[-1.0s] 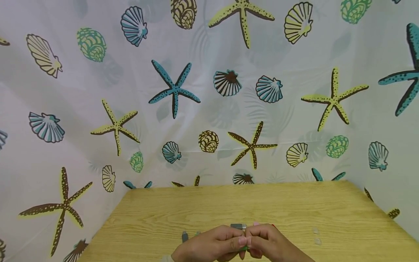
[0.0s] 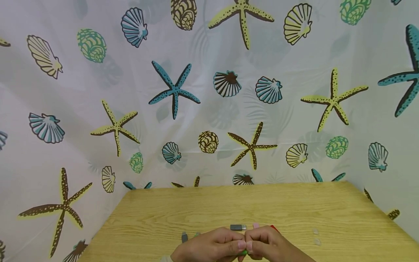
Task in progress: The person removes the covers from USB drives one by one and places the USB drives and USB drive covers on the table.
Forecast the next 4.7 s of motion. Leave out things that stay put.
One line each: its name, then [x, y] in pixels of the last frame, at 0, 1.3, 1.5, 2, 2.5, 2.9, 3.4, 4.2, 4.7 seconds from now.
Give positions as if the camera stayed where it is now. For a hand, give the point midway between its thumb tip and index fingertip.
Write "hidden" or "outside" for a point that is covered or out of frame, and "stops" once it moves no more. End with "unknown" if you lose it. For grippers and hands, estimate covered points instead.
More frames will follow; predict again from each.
green USB drive: [243, 253] [228, 236] [227, 234] [224, 237] [214, 238] [207, 241] [204, 246] stops
clear USB cover: hidden [263, 221] [264, 220] [274, 216] [288, 222] [298, 227] [307, 236] [322, 250] [321, 250]
left hand: [242, 243] [236, 225] [233, 224] [228, 225] [218, 226] [212, 230] [209, 233] stops
right hand: [251, 240] [264, 220] [264, 218] [270, 213] [284, 218] [296, 222] [312, 234] [318, 241] [318, 240]

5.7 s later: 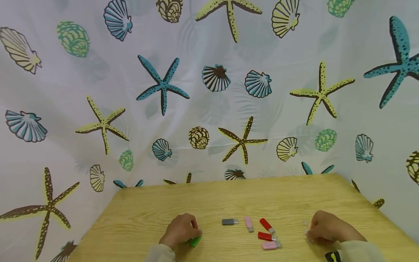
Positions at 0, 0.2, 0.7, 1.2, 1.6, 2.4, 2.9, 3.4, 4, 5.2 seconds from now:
dark gray USB drive: [229, 222] [229, 222] [229, 222] [229, 223] [230, 222] [228, 224] [226, 223] [228, 229] [229, 237] hidden
clear USB cover: [236, 221] [236, 221] [236, 221] [236, 222] [235, 222] [233, 224] [234, 221] [237, 227] [240, 235] hidden
left hand: [202, 226] [208, 223] [223, 213] [229, 215] [229, 219] [227, 222] [227, 221] [228, 226] [230, 233] [233, 234]
right hand: [309, 229] [306, 227] [299, 227] [294, 226] [293, 226] [277, 230] [258, 229] [248, 227] [241, 236] [238, 236]

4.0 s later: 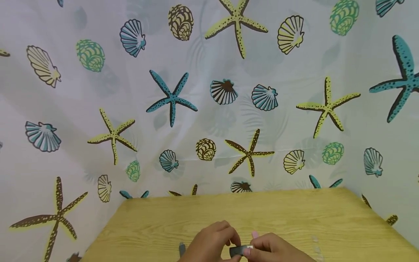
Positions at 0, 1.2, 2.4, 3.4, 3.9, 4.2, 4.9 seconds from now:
left hand: [240, 246] [243, 247] [248, 255] [247, 254] outside stops
right hand: [251, 249] [248, 250] [249, 254] [252, 254] [254, 257] stops

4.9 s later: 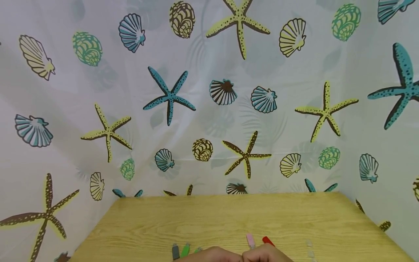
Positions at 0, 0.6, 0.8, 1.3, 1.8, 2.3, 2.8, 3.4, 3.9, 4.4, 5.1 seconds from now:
dark gray USB drive: hidden hidden hidden [231, 250] [224, 249] [217, 247] [215, 250] [210, 255] [210, 258] stops
clear USB cover: hidden hidden hidden [257, 239] [275, 227] [290, 224] [304, 229] [316, 241] [318, 242] [318, 245] [316, 246]
left hand: outside [238, 260] [239, 255] [234, 245] [227, 238] [220, 236] [217, 240] [213, 243] [212, 249] [210, 250] [209, 248]
right hand: outside [248, 255] [246, 252] [257, 232] [272, 222] [287, 220] [300, 223] [312, 234] [314, 235] [313, 238] [312, 238]

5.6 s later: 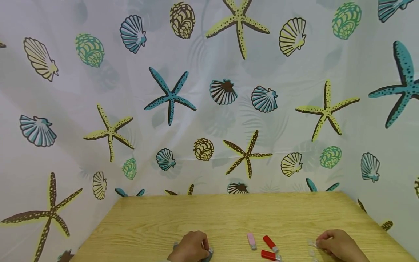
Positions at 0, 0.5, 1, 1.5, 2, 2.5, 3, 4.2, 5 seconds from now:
pink USB drive: hidden outside hidden hidden hidden hidden [256, 260] hidden hidden
left hand: [210, 246] [210, 246] [212, 246] [213, 245] [214, 245] [216, 243] [229, 243] [245, 260] [240, 250]

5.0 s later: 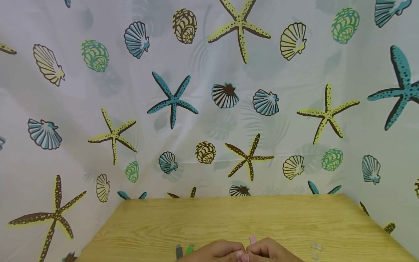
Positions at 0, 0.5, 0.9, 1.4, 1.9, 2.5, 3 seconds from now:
pink USB drive: hidden [239, 259] [238, 261] [238, 259] [238, 257] [239, 257] [231, 249]
clear USB cover: hidden hidden hidden hidden hidden [245, 252] [261, 237]
left hand: [242, 253] [241, 250] [240, 251] [241, 253] [239, 248] [239, 247] [235, 241]
right hand: [252, 254] [248, 251] [246, 253] [248, 254] [248, 248] [251, 247] [261, 235]

